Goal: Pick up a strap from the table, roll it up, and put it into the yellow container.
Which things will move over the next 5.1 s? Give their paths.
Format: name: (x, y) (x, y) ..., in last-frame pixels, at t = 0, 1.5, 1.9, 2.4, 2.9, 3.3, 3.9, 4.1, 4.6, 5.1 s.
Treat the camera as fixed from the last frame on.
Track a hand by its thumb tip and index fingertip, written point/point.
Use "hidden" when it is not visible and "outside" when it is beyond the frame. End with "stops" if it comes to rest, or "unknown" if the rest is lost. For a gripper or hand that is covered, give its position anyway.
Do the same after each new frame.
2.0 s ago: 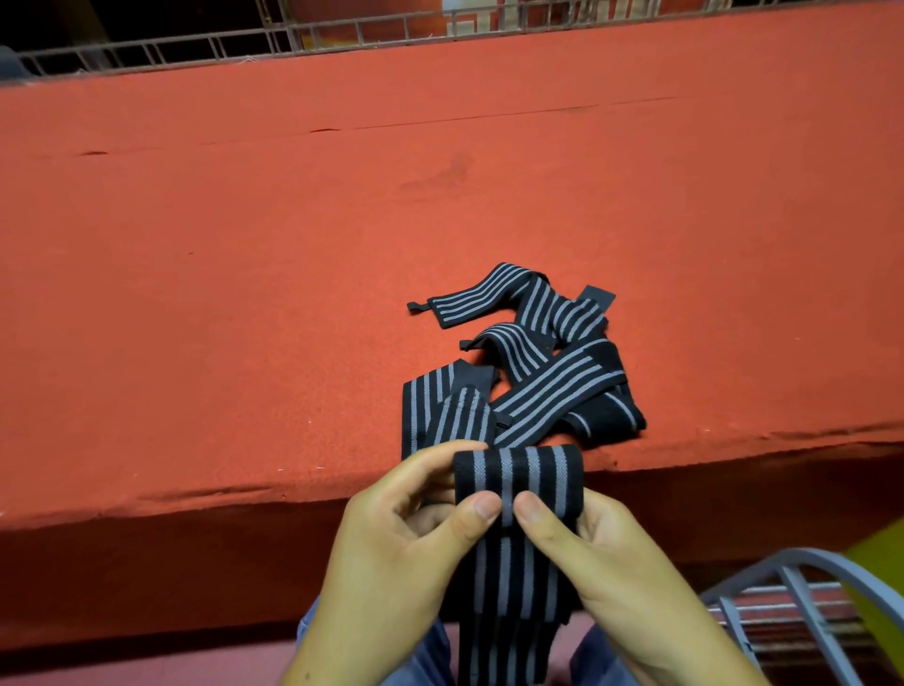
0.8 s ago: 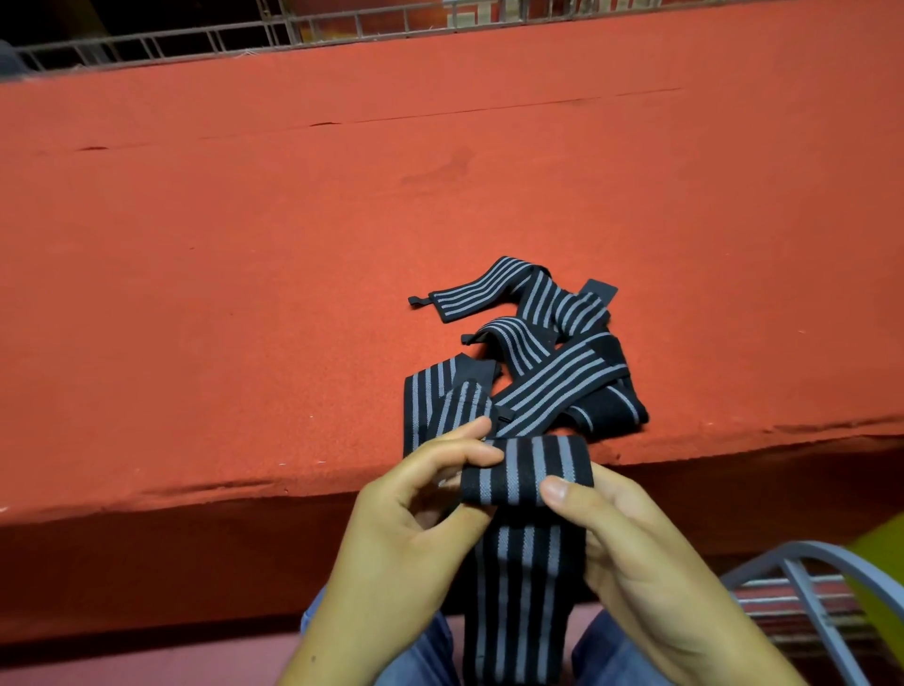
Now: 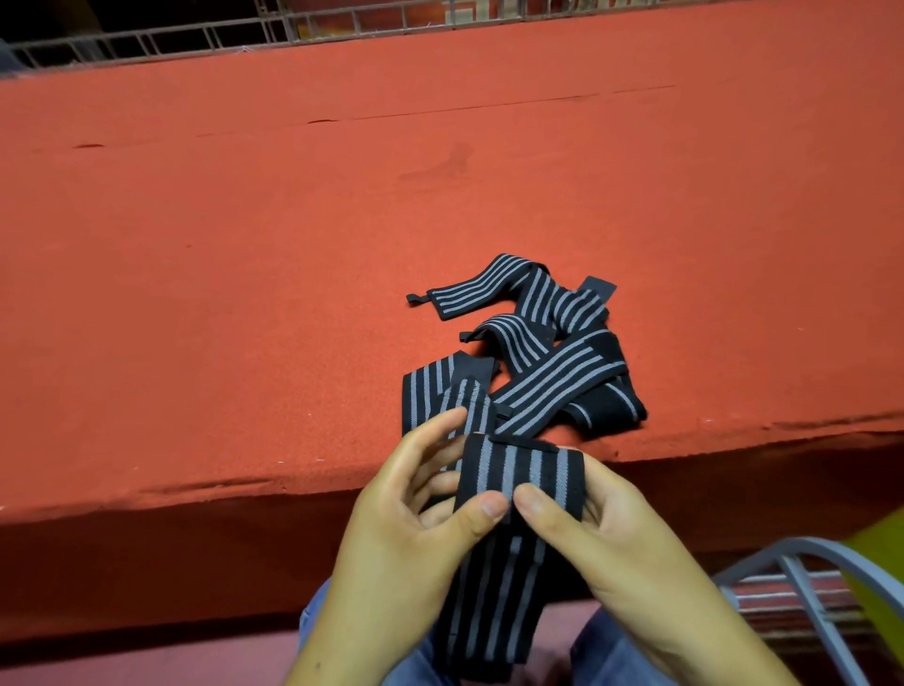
left hand: (502, 515)/(471, 422) (503, 499)/(508, 449) (497, 493)/(493, 439) (490, 494)/(496, 442) (518, 513)/(487, 422) (505, 494)/(469, 421) (509, 506)/(501, 449) (511, 503)/(499, 451) (513, 497)/(491, 436) (502, 498)/(483, 428)
right hand: (516, 496)/(506, 462) (529, 474)/(507, 446) (526, 478)/(493, 460) (565, 459)/(491, 448) (526, 490)/(503, 448) (509, 498)/(498, 448) (518, 490)/(506, 455) (511, 494)/(500, 462) (524, 491)/(497, 458) (523, 478)/(492, 457)

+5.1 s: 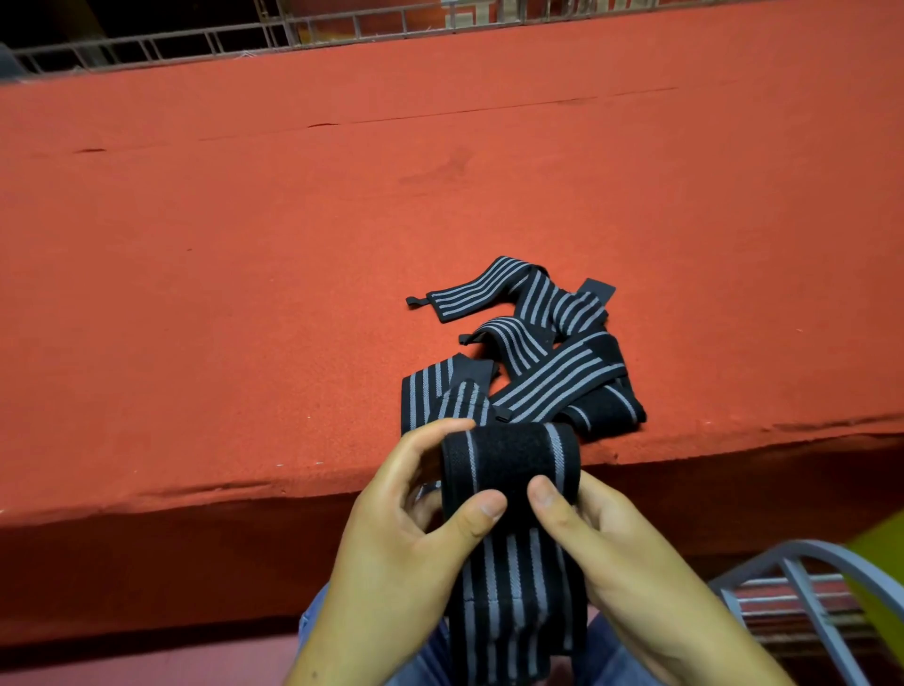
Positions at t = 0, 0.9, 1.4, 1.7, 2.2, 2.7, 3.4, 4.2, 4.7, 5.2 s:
black strap with grey stripes: (513, 516) (523, 522) (523, 523) (514, 522) (514, 523) (512, 528) (537, 518) (526, 494) (532, 494) (544, 510)
left hand: (499, 501)/(481, 431) (505, 527)/(503, 472) (508, 492)/(494, 448) (494, 483)/(460, 404) (480, 471)/(461, 406) (476, 465)/(463, 406) (515, 514)/(516, 458) (505, 517)/(489, 450) (500, 531)/(497, 453) (510, 544)/(499, 457)
right hand: (520, 481)/(490, 460) (545, 467)/(500, 443) (524, 507)/(512, 465) (519, 548)/(507, 448) (508, 500)/(512, 446) (509, 506)/(509, 446) (528, 491)/(532, 440) (510, 491)/(514, 433) (532, 497)/(514, 439) (535, 473)/(530, 443)

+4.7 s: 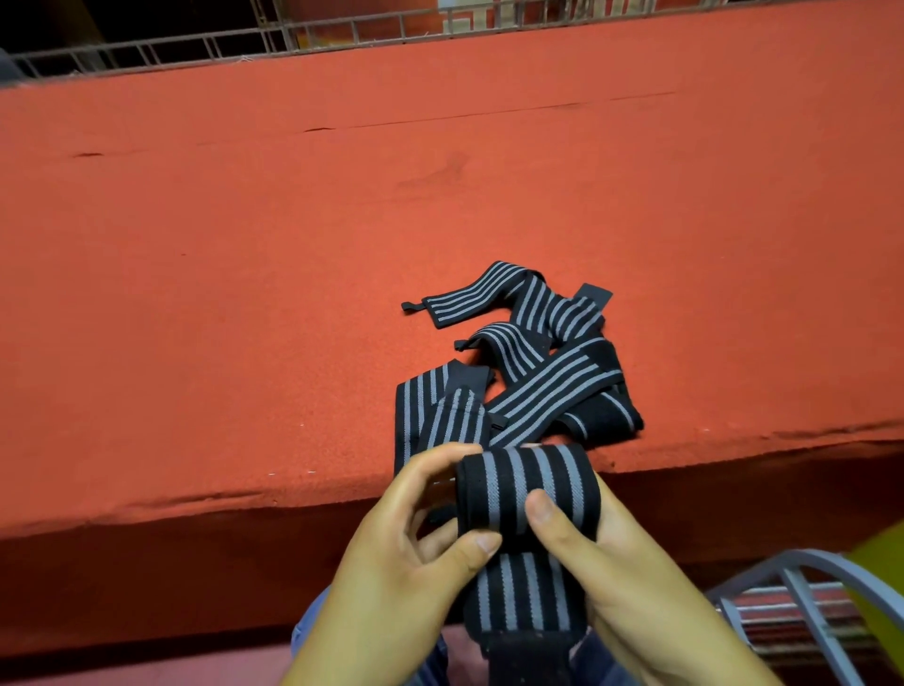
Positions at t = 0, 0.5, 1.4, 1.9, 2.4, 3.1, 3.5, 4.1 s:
black strap with grey stripes: (525, 509) (538, 525) (555, 505) (550, 511) (545, 518) (534, 533) (513, 528) (510, 523)
left hand: (493, 546)/(490, 466) (504, 560)/(493, 469) (490, 570)/(541, 527) unknown
right hand: (524, 515)/(507, 451) (528, 487)/(525, 455) (569, 472)/(537, 445) unknown

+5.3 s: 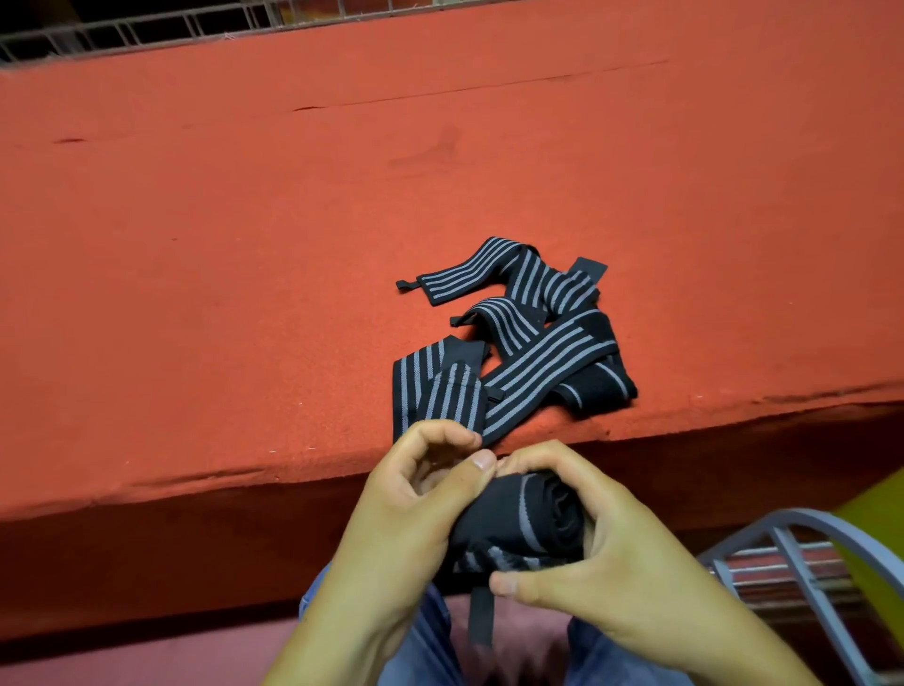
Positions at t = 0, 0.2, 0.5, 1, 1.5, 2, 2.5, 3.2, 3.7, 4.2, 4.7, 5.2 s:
black strap with grey stripes: (517, 523) (529, 521) (577, 520) (803, 551) outside outside outside outside outside outside outside hidden
left hand: (509, 466)/(487, 452) (518, 457)/(518, 459) (554, 475)/(569, 464) (789, 588)/(754, 460) outside outside outside outside outside outside (791, 443)/(811, 426) (497, 459)/(462, 392)
right hand: (490, 583)/(495, 475) (508, 581)/(511, 477) (565, 586)/(557, 461) (757, 622)/(802, 504) outside outside outside outside outside outside outside (598, 401)/(607, 390)

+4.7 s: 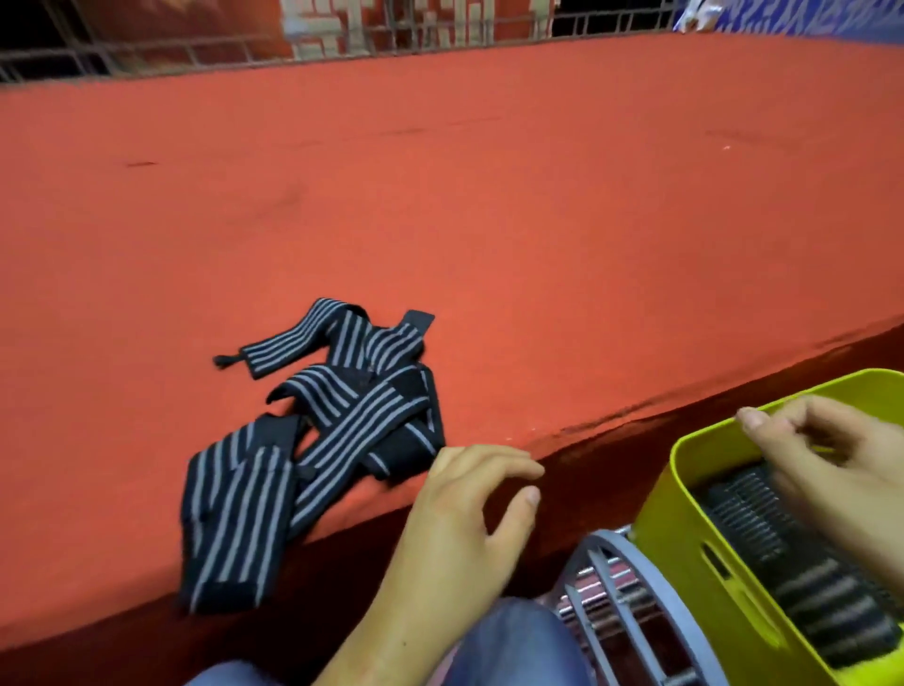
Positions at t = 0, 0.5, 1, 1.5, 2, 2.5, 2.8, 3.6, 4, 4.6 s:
black strap with grey stripes: (240, 516) (240, 516) (258, 513) (262, 537) (249, 539) (270, 529) (279, 543) (298, 598) (293, 655) (287, 619)
left hand: (530, 495)/(542, 476) (294, 555)/(254, 485) (234, 554)/(208, 493) (243, 581)/(250, 535) (182, 506)/(145, 599) (216, 515)/(232, 515) (166, 508)/(182, 531) (206, 536)/(194, 591) (209, 541)/(225, 609) (272, 589)/(220, 497)
right hand: (737, 405)/(766, 449) (363, 483)/(374, 469) (275, 492)/(297, 463) (249, 510)/(274, 480) (273, 549)/(221, 505) (243, 526)/(265, 503) (271, 530)/(270, 505) (286, 530)/(247, 554) (228, 582)/(215, 611) (275, 539)/(231, 621)

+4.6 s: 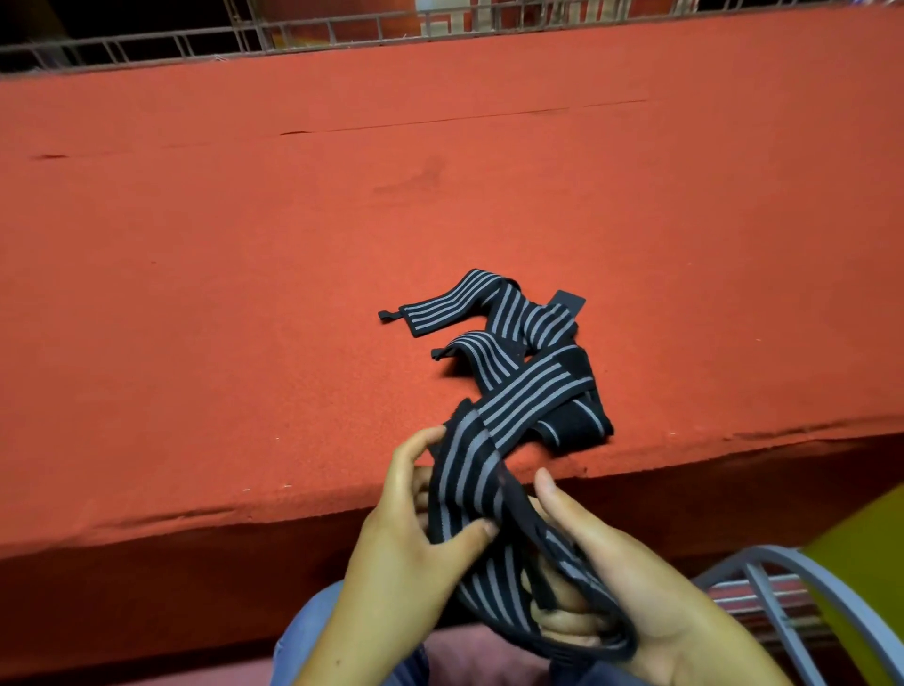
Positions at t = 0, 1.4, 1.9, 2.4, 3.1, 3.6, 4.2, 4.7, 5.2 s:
black strap with grey stripes: (497, 552) (572, 624) (576, 539) (590, 522) (577, 498) (556, 478) (556, 467) (555, 468) (568, 442)
black strap with grey stripes: (537, 392) (537, 392) (537, 392) (518, 377) (468, 350) (465, 336) (524, 396) (501, 384) (494, 352)
left hand: (493, 522)/(456, 432) (470, 571)/(484, 552) (459, 507)/(454, 457) (419, 432)/(426, 428) (322, 396)/(334, 392) (345, 357)/(363, 346) (509, 413)/(486, 445) (456, 462)/(445, 483) (432, 402)/(420, 421)
right hand: (528, 476)/(487, 540) (586, 459)/(544, 458) (598, 454)/(562, 437) (611, 462)/(574, 449) (610, 451)/(578, 437) (575, 415)/(556, 385) (567, 417)/(545, 407) (566, 413)/(549, 398) (583, 378)/(561, 377)

